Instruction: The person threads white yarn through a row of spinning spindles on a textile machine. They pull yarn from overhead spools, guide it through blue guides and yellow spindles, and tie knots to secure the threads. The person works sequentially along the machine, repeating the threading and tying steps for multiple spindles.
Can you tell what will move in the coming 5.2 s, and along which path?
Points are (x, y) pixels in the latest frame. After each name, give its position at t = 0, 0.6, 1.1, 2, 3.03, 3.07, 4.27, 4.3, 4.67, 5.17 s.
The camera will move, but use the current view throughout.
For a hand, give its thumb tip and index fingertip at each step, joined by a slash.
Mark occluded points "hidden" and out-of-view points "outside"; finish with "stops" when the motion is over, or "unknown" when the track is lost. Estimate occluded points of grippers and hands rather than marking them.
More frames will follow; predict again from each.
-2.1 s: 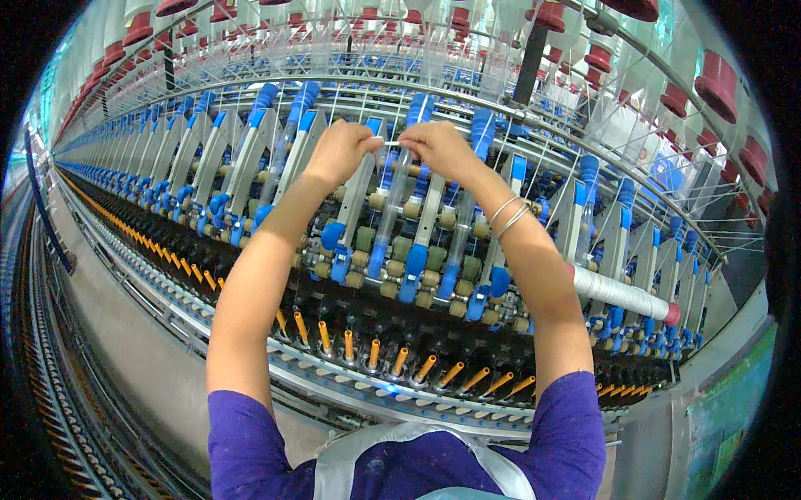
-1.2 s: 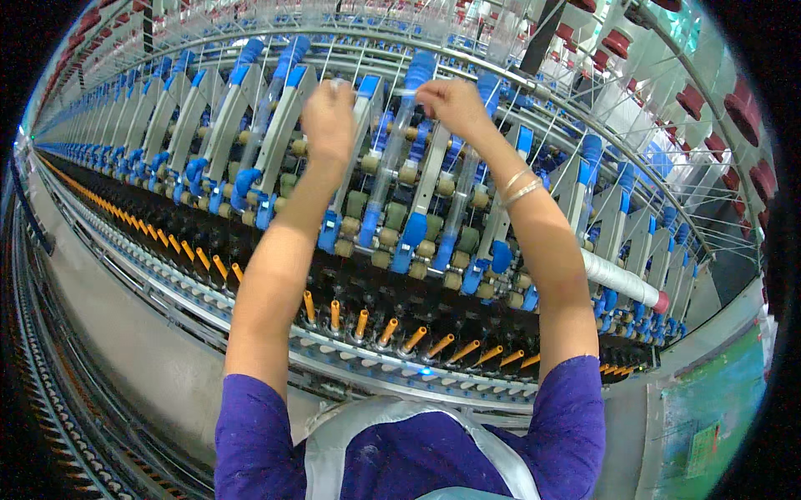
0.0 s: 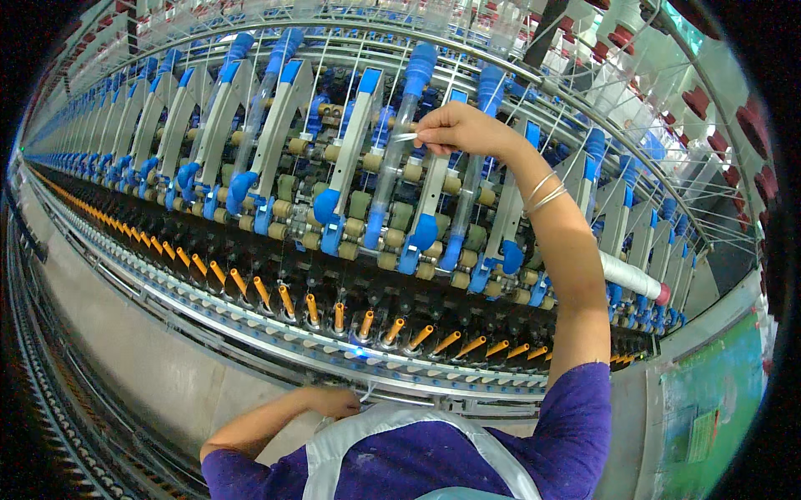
grey and blue drafting arm with rollers: (504, 225) (504, 225) (504, 225) (504, 225) (504, 225) (504, 225) (520, 221) (518, 222) (497, 214) (490, 210)
short piece of white roving: (404, 136) (383, 146) (389, 148) hidden hidden hidden hidden hidden hidden hidden
left hand: (356, 418)/(348, 419) (380, 301)/(379, 279) (381, 145)/(381, 150) (302, 437)/(292, 435) (404, 371)/(403, 373) (402, 370)/(403, 372) (488, 302)/(494, 309) (485, 304)/(488, 312) (467, 266)/(473, 263) (442, 328)/(441, 332)
right hand: (420, 139)/(423, 151) (397, 144)/(403, 159) (393, 148)/(395, 160) (415, 129)/(416, 129) (508, 400)/(513, 398) (510, 402)/(515, 401) (566, 46)/(575, 63) (566, 47)/(573, 63) (563, 45)/(570, 65) (551, 50)/(550, 66)

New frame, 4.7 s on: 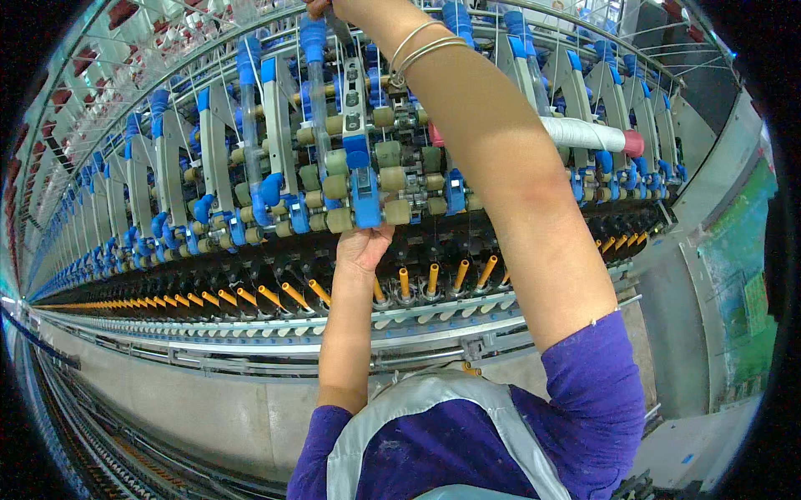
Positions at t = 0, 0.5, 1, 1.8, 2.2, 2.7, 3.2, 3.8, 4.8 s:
grey and blue drafting arm with rollers: (357, 137) (356, 138) hidden hidden hidden hidden hidden (364, 189) (364, 189)
left hand: (358, 201)/(366, 195) (371, 271)/(373, 275) (424, 116)/(408, 81) (367, 278)/(367, 269) (363, 240)/(357, 231) (368, 208)/(380, 212) (401, 252)/(410, 257) (403, 325)/(406, 328) (377, 378)/(376, 356)
right hand: outside outside (299, 134)/(311, 121) (412, 266)/(406, 249) (408, 249)/(395, 230) (407, 249)/(403, 227) (475, 281)/(475, 260) (456, 349)/(457, 345) (512, 365)/(512, 361)

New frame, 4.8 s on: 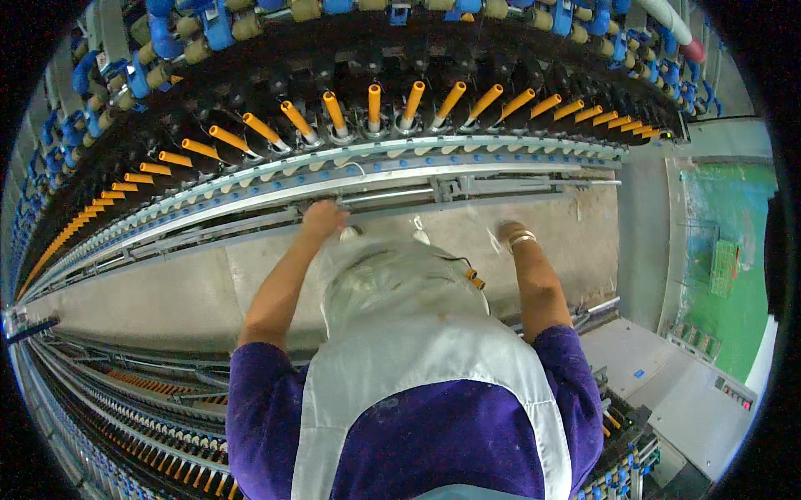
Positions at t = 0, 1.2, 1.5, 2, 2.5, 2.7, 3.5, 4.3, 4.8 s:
yellow bobbin tube with white yarn: (374, 109) (372, 78) (290, 115) (290, 147) (382, 107) (375, 131) (407, 54) (321, 13) (283, 4)
left hand: (340, 226)/(338, 199) (386, 64)/(372, 63) (242, 72)/(280, 49) (235, 99)/(278, 71) (346, 40)/(382, 24) (352, 82)/(369, 62) (455, 8)/(468, 10) outside outside
right hand: (494, 217)/(494, 213) (413, 222)/(413, 223) (365, 197)/(363, 191) (450, 226)/(452, 220) (401, 171)/(418, 172) (384, 186)/(407, 187) unknown

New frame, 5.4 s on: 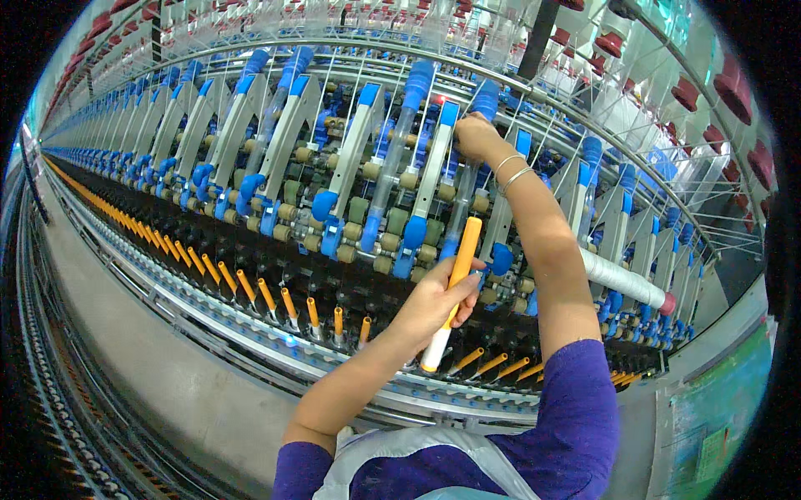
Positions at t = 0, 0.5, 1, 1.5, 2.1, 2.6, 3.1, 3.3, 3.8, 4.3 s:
yellow bobbin tube with white yarn: (452, 295) (361, 310) (389, 297) (314, 312) (311, 283) (267, 344) (357, 388) (309, 367) (281, 366) (444, 368)
left hand: (478, 275)/(480, 268) (402, 292)/(414, 279) (419, 278)/(427, 267) (355, 290)/(368, 275) (342, 261)/(351, 246) (314, 340)/(321, 336) (343, 391)/(342, 378) (295, 366)/(290, 361) (266, 348)/(269, 352) (421, 364)/(424, 361)
right hand: (463, 144)/(466, 142) (443, 128)/(441, 124) (433, 129)/(439, 123) (350, 119)/(356, 116) (345, 119)/(357, 115) (407, 117)/(392, 108) (465, 407)/(466, 407) (458, 405)/(462, 407) (423, 388)/(421, 376) (521, 398)/(523, 398)

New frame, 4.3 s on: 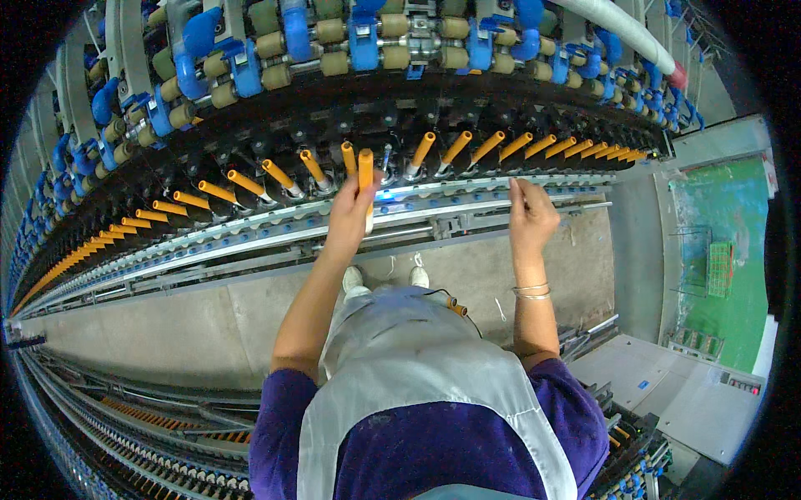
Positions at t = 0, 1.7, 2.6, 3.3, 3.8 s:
yellow bobbin tube with white yarn: (367, 190) (386, 157) stops
yellow bobbin tube with white yarn: (349, 159) (349, 159) (349, 159) (349, 159) (338, 124)
left hand: (356, 186)/(363, 178) (376, 206)/(377, 208) (399, 88)/(407, 92) (351, 204)/(352, 199) (345, 113)/(344, 101)
right hand: (509, 190)/(511, 189) (572, 85)/(524, 67) (389, 23)/(404, 18) (479, 182)/(481, 182) (417, 210)/(412, 206)

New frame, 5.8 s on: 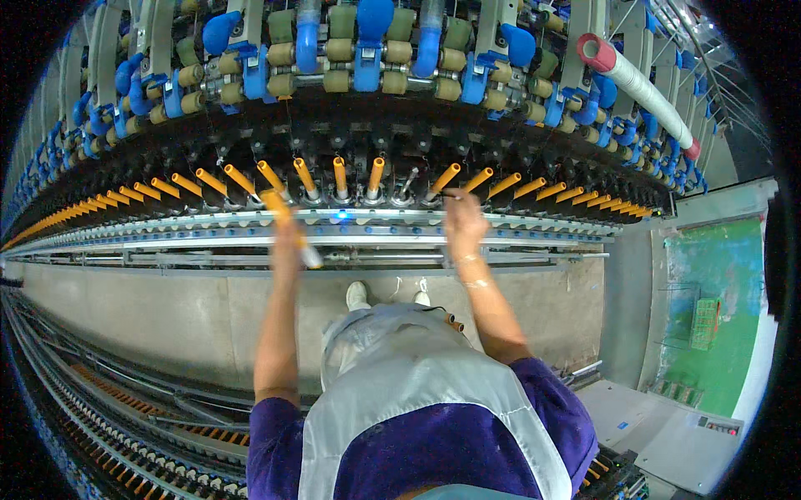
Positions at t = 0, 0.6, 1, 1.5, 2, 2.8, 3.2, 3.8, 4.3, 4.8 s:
yellow bobbin tube with white yarn: (290, 229) (413, 176) stops
yellow bobbin tube with white yarn: (376, 177) (376, 177) (376, 177) (376, 177) (376, 177) (378, 174) (391, 266) (323, 320) (220, 353) (340, 322)
left hand: (293, 222)/(298, 214) (414, 178)/(399, 155) (381, 217)/(383, 217) (431, 204)/(433, 194) (376, 221)/(378, 224) (389, 163)/(382, 151) (294, 150)/(318, 122) (272, 207)/(293, 190) (288, 106)/(333, 87) (373, 171)/(402, 160)
right hand: (452, 203)/(450, 202) (535, 260)/(518, 246) (553, 146)/(526, 140) (447, 159)/(451, 161) (470, 48)/(467, 43) (459, 13)/(470, 17) (402, 171)/(407, 176) (397, 241)/(403, 234) (354, 226)/(343, 229) (363, 251)/(367, 264)

